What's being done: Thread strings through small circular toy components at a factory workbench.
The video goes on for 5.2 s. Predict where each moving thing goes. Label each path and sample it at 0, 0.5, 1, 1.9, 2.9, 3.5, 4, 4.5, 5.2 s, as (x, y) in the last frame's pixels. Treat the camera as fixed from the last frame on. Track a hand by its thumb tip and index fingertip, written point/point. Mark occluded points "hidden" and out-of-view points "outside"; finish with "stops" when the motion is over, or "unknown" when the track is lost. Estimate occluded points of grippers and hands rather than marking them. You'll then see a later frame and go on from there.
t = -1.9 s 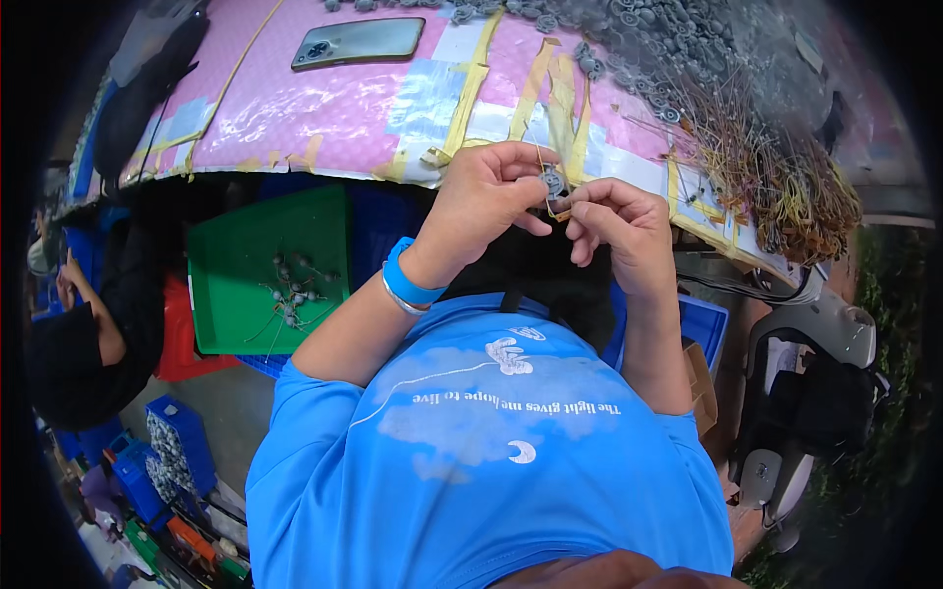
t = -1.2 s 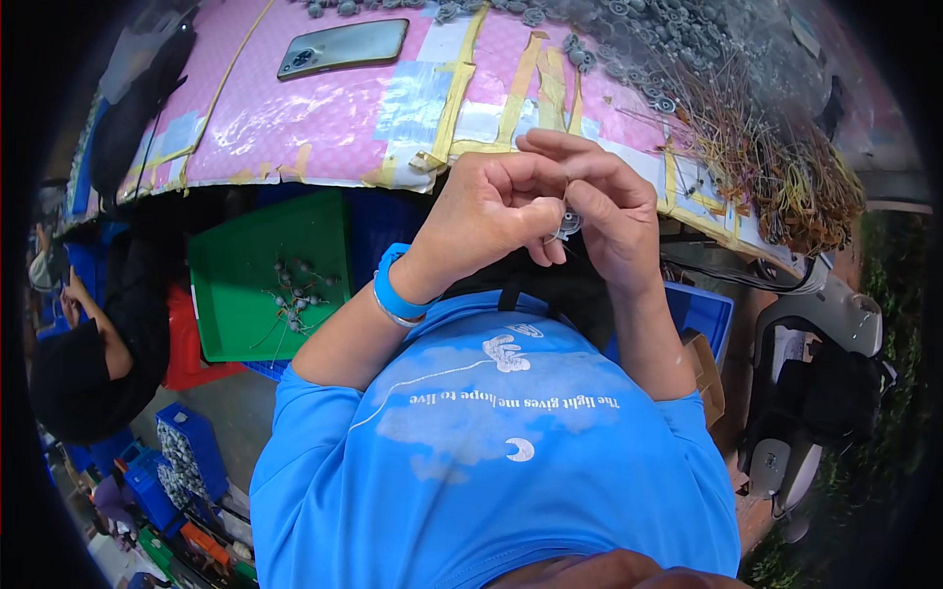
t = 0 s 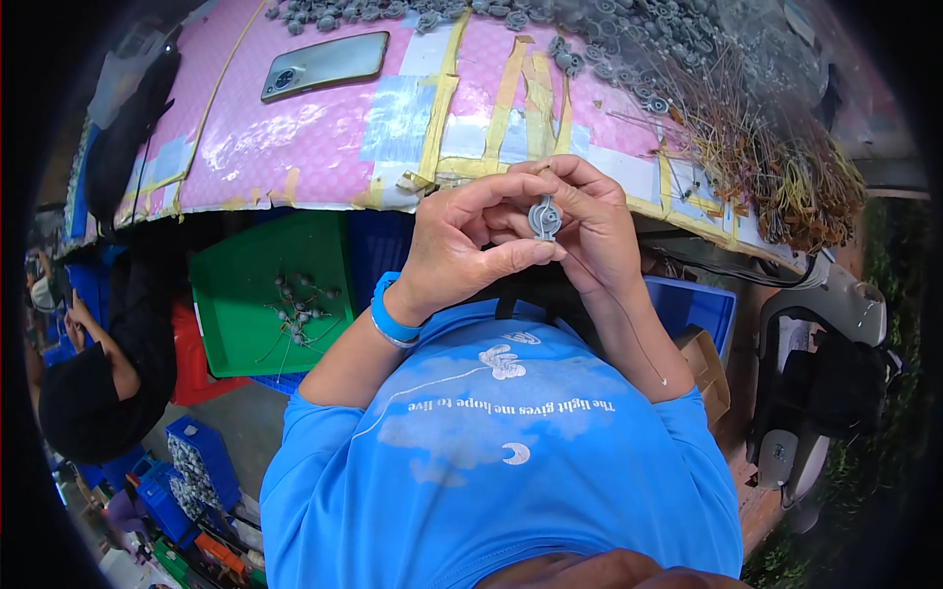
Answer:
grey round plastic base: (544, 219) (523, 204) (506, 196) (512, 213) (521, 208) (448, 259) (316, 268) hidden hidden
thin string with yellow end: (592, 274) (584, 210) (579, 205) hidden (584, 204) (501, 244) (339, 244) hidden hidden
grey domed plastic cap: hidden (574, 66) (579, 98) (525, 211) (533, 206) (458, 256) (323, 265) hidden hidden
left hand: (546, 252)/(550, 187) (526, 231)/(530, 179) (514, 217)/(509, 170) (514, 226)/(521, 187) (514, 225)/(510, 191) (446, 282)/(443, 241) (318, 284)/(307, 263) (349, 159)/(341, 129) (523, 44)/(521, 20)
right hand: (549, 172)/(535, 170) (583, 67)/(591, 61) (592, 108)/(587, 97) (535, 223)/(529, 197) (550, 224)/(543, 184) (483, 259)/(465, 236) (415, 239)/(399, 218) (680, 198)/(691, 188) (678, 161)/(667, 155)

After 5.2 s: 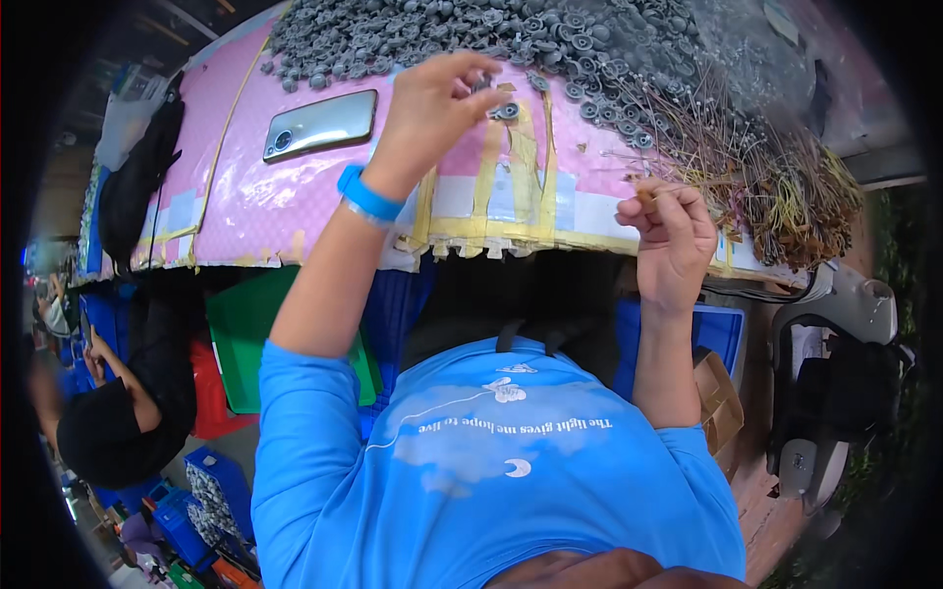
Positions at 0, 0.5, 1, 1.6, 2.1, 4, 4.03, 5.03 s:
grey round plastic base: (480, 81) (514, 229) (537, 247) (530, 267) (529, 288) (481, 260) (484, 260) (525, 259)
thin string with yellow end: (650, 191) (557, 239) (549, 282) (543, 328) (535, 268) (541, 276) (542, 277) hidden
grey domed plastic cap: (507, 112) (507, 112) (507, 112) (507, 112) (507, 112) (516, 174) (515, 191) (533, 260)
left hand: (501, 94)/(497, 69) (518, 245)/(522, 208) (525, 272)/(541, 214) (512, 257)/(533, 233) (520, 272)/(534, 253) (492, 279)/(479, 234) (494, 279)/(481, 233) (516, 276)/(529, 226)
right hand: (661, 198)/(649, 193) (583, 218)/(579, 222) (571, 270)/(563, 272) (549, 272)/(540, 253) (553, 242)/(531, 236) (530, 187)/(528, 160) (529, 204)/(527, 177) (543, 254)/(525, 226)

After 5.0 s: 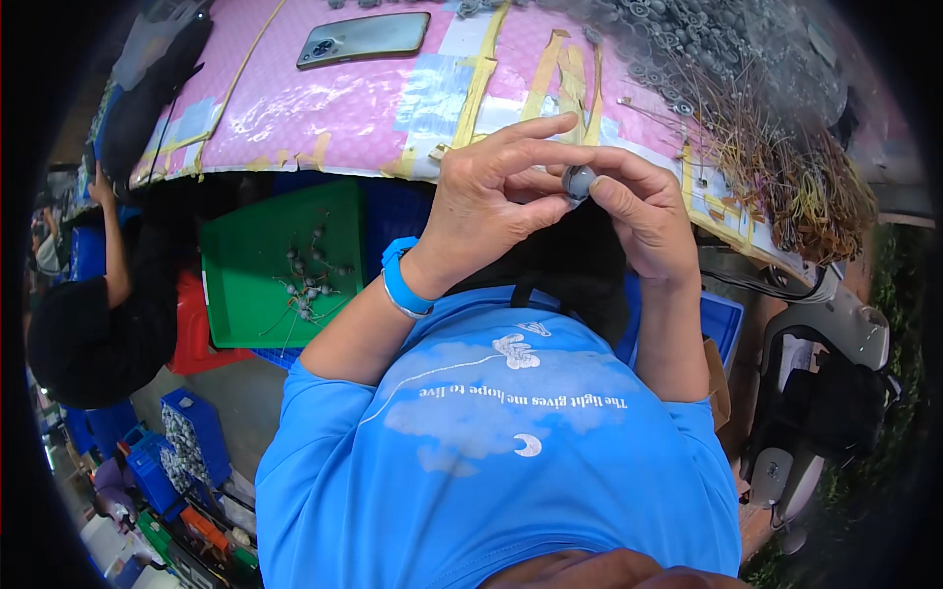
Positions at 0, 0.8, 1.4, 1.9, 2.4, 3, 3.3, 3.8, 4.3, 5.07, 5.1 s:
grey round plastic base: (570, 183) (553, 183) (447, 210) hidden hidden hidden hidden hidden hidden hidden hidden
thin string with yellow end: hidden (610, 193) (494, 245) hidden hidden hidden hidden hidden hidden hidden hidden
grey domed plastic cap: (582, 181) (564, 186) (457, 213) hidden hidden hidden hidden hidden hidden hidden hidden
grey round plastic base: hidden hidden hidden hidden hidden (532, 107) (567, 206) (562, 190) (577, 230) (568, 195) (565, 194)
thin string with yellow end: hidden hidden hidden hidden hidden (681, 161) (588, 201) (569, 225) (583, 279) (589, 229) (606, 251)
left hand: (557, 200)/(581, 149) (546, 198)/(545, 167) (434, 225)/(440, 199) (278, 254)/(270, 240) (475, 10)/(467, 1) (537, 114)/(540, 96) (567, 209)/(579, 179) (557, 190)/(567, 164) (572, 214)/(590, 202) (570, 226)/(578, 164) (567, 222)/(575, 164)
right hand: (591, 180)/(573, 152) (580, 196)/(575, 160) (493, 201)/(471, 184) (683, 186)/(690, 179) (731, 165)/(730, 168) (651, 181)/(645, 179) (607, 199)/(599, 203) (578, 221)/(578, 223) (598, 196)/(573, 187) (568, 161)/(555, 155) (574, 153)/(563, 145)

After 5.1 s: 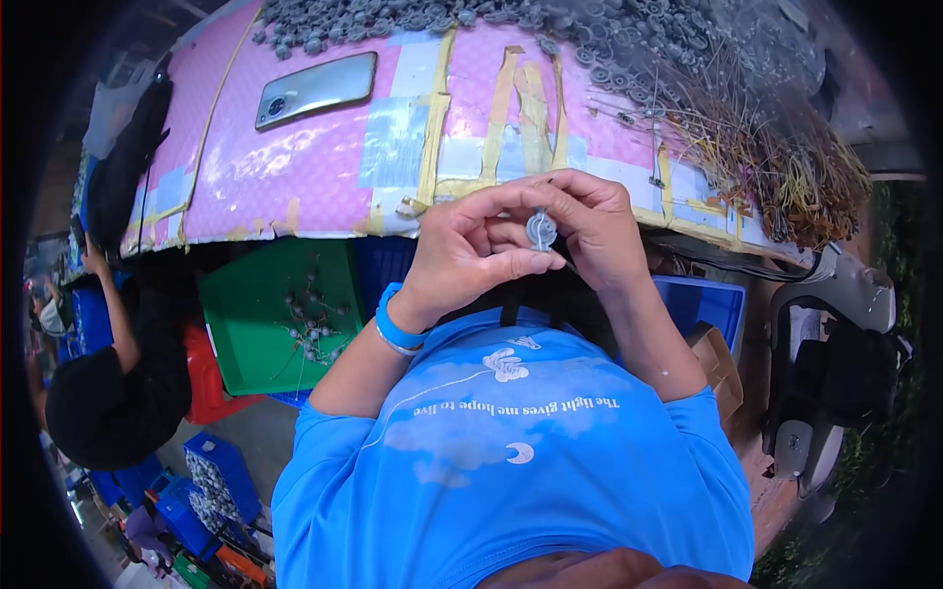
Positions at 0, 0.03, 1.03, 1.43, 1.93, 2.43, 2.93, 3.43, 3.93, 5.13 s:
grey round plastic base: (541, 230) (538, 229) (543, 235) (513, 226) (507, 214) (511, 221) (539, 229) (567, 240) (550, 237) (474, 257)
thin string with yellow end: (567, 261) (586, 280) (589, 275) (572, 271) (571, 248) (556, 211) (539, 172) (621, 212) (603, 199) (522, 241)
grey domed plastic cap: hidden hidden hidden (577, 95) (542, 135) (523, 216) (552, 223) (578, 232) (559, 228) (484, 254)
left hand: (546, 262)/(548, 195) (543, 259)/(545, 195) (549, 262)/(547, 211) (523, 252)/(513, 198) (517, 238)/(504, 187) (517, 239)/(513, 193) (526, 244)/(546, 192) (550, 266)/(561, 196) (548, 266)/(544, 244) (473, 278)/(469, 249)
right hand: (538, 191)/(524, 185) (544, 181)/(531, 173) (558, 81)/(569, 79) (579, 105)/(593, 98) (556, 148)/(553, 127) (536, 226)/(532, 209) (572, 216)/(541, 191) (590, 250)/(581, 201) (570, 253)/(549, 202) (512, 260)/(493, 237)

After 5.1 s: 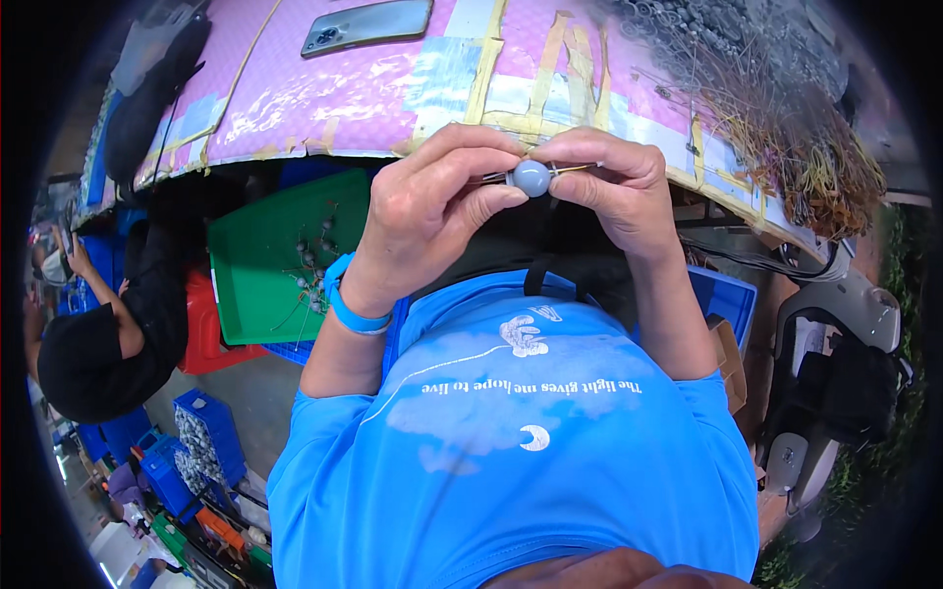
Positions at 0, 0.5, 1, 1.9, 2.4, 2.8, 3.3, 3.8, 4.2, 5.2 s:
grey round plastic base: (522, 178) (490, 183) (300, 248) hidden hidden hidden hidden hidden hidden hidden
thin string with yellow end: (572, 168) (465, 187) hidden hidden hidden hidden hidden hidden hidden hidden
grey domed plastic cap: (532, 177) (500, 181) (300, 248) hidden hidden hidden hidden hidden hidden hidden
grey round plastic base: hidden hidden hidden hidden hidden (558, 136) (560, 160) (580, 183) (576, 194) (569, 163)
thin string with yellow end: hidden hidden hidden (689, 120) (574, 155) (575, 179) (553, 173) (595, 204) (587, 165) (607, 187)
left hand: (519, 199)/(519, 167) (482, 202)/(480, 173) (279, 246)/(270, 229) (559, 2)/outside (570, 177)/(577, 149) (548, 144)/(559, 107) (544, 141)/(564, 129) (570, 163)/(588, 149) (573, 175)/(580, 164) (565, 190)/(570, 142)
right hand: (558, 187)/(542, 163) (531, 160)/(518, 157) (671, 135)/(681, 133) (681, 126)/(670, 125) (594, 147)/(571, 142) (594, 173)/(574, 170) (588, 186)/(584, 175) (592, 166)/(577, 153) (602, 141)/(582, 142) (594, 20)/(599, 8)

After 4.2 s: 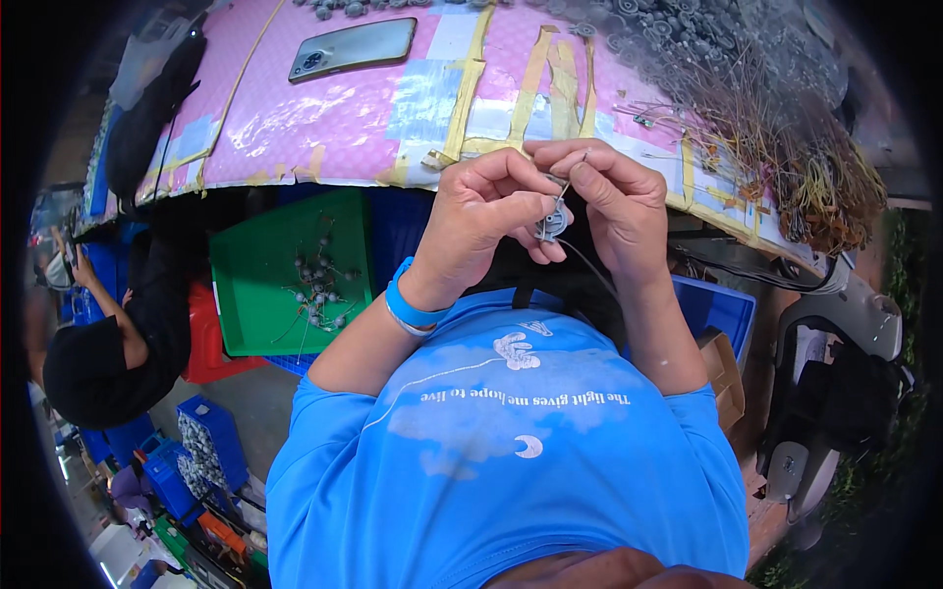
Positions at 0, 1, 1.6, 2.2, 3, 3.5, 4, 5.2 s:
grey round plastic base: (553, 221) (549, 187) (539, 198) (521, 183) (553, 198) (561, 178) (519, 187) hidden
thin string with yellow end: (564, 191) (587, 210) (587, 235) (578, 197) (564, 145) (589, 149) (570, 176) hidden
grey domed plastic cap: hidden hidden (601, 56) (537, 176) (566, 195) (571, 168) (531, 184) hidden
left hand: (549, 202)/(558, 190) (545, 215)/(551, 164) (541, 223)/(541, 173) (530, 203)/(523, 156) (541, 215)/(563, 162) (565, 197)/(559, 146) (515, 208)/(506, 180) (540, 0)/outside
right hand: (580, 165)/(559, 167) (579, 32)/(584, 19) (605, 60)/(610, 49) (554, 190)/(552, 161) (581, 191)/(558, 164) (590, 168)/(575, 144) (579, 179)/(568, 158) (751, 151)/(743, 148)

